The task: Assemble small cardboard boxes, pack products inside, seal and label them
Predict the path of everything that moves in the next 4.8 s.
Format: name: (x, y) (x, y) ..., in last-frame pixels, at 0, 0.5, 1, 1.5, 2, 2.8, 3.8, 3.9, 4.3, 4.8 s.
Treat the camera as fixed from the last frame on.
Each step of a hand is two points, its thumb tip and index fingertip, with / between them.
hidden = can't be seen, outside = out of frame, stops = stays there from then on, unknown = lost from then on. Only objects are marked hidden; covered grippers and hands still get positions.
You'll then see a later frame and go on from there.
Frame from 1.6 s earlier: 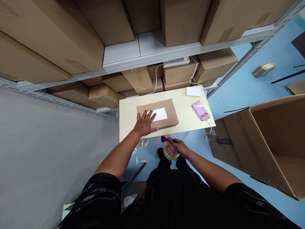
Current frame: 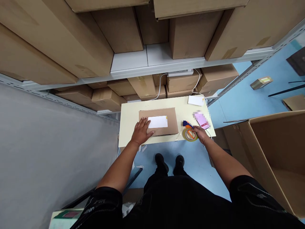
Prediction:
small brown cardboard box: (159, 122) (158, 122) (159, 122) (156, 122) (156, 123) (151, 118) stops
left hand: (153, 131)/(151, 121) (146, 127)/(140, 119) (144, 126)/(145, 121) (143, 135)/(139, 125) (142, 140)/(140, 131) (126, 133)/(127, 130) (183, 100)/(182, 99) (186, 101)/(184, 99) (189, 102)/(187, 100) (190, 100)/(188, 100)
right hand: (192, 129)/(192, 127) (190, 123)/(192, 122) (173, 123)/(172, 123) (172, 130)/(173, 122) (173, 136)/(174, 129) (177, 138)/(177, 138) (203, 103)/(203, 103) (202, 103)/(203, 103) stops

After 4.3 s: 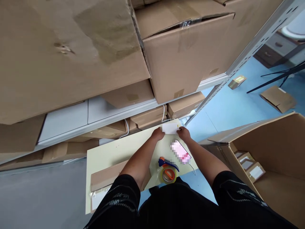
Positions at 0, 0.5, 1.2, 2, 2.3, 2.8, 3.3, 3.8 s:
white adhesive label: (170, 128) (172, 129) (173, 129) (182, 131) (182, 130) (172, 128) (177, 130) (176, 129)
left hand: (164, 134)/(163, 131) (166, 131)/(164, 131) (168, 131)/(167, 132) (176, 136)/(177, 131) (176, 132)/(177, 129) (169, 129)/(165, 123) (178, 132)/(176, 131) (179, 131)/(175, 132)
right hand: (178, 131)/(178, 129) (179, 131)/(179, 129) (179, 131)/(180, 129) (186, 128)/(188, 133) (186, 128)/(188, 132) (180, 131)/(181, 130) (182, 134)/(179, 129) (181, 135)/(178, 130)

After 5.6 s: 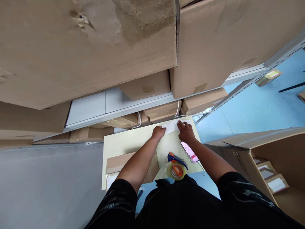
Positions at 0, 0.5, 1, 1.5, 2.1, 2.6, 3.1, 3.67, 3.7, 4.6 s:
white adhesive label: (170, 127) (160, 131) (154, 132) (142, 164) (93, 224) outside (97, 226) (105, 212) (106, 209) (99, 219)
left hand: (165, 128)/(164, 131) (158, 131)/(157, 133) (152, 141)/(153, 141) (135, 173)/(135, 165) (61, 222)/(75, 213) outside/(71, 225) (69, 224)/(78, 218) (77, 223)/(85, 215) (78, 223)/(87, 215) (96, 217)/(99, 214)
right hand: (182, 133)/(178, 123) (182, 133)/(178, 123) (169, 139)/(168, 132) (150, 166)/(150, 162) (103, 221)/(109, 206) (100, 223)/(108, 213) (104, 222)/(112, 212) (115, 203)/(121, 189) (116, 200)/(123, 184) (99, 216)/(103, 221)

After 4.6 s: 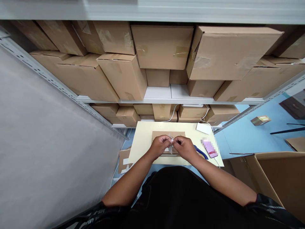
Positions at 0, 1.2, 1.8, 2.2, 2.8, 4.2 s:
white adhesive label: (172, 144) (156, 143) (162, 140) (171, 139) (169, 140) (168, 142)
right hand: (173, 142)/(174, 147) (159, 139)/(161, 143) (164, 137)/(165, 141) (176, 139)/(175, 142) (179, 143)/(180, 147) (178, 145)/(176, 139)

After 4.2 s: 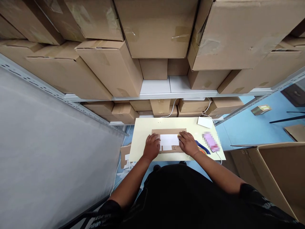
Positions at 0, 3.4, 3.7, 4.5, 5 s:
small brown cardboard box: (169, 141) outside outside outside outside
white adhesive label: (169, 140) outside outside outside hidden
left hand: (159, 143)/(161, 140) outside outside outside/(302, 167) (296, 157)/(285, 160)
right hand: (180, 142)/(177, 137) outside outside outside outside

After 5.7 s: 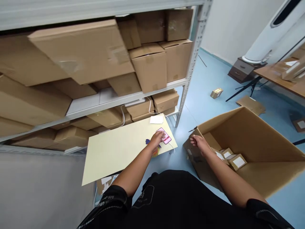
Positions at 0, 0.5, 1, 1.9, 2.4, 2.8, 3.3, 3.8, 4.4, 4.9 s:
pale green product box: hidden hidden outside outside outside outside outside outside outside (56, 190)
left hand: (164, 131)/(165, 133) (121, 144)/(124, 145) (86, 202)/(93, 200) outside outside outside outside outside outside (51, 209)/(43, 204)
right hand: (192, 136)/(191, 137) (149, 136)/(151, 137) (113, 159)/(116, 158) outside outside outside outside outside outside (68, 198)/(49, 189)

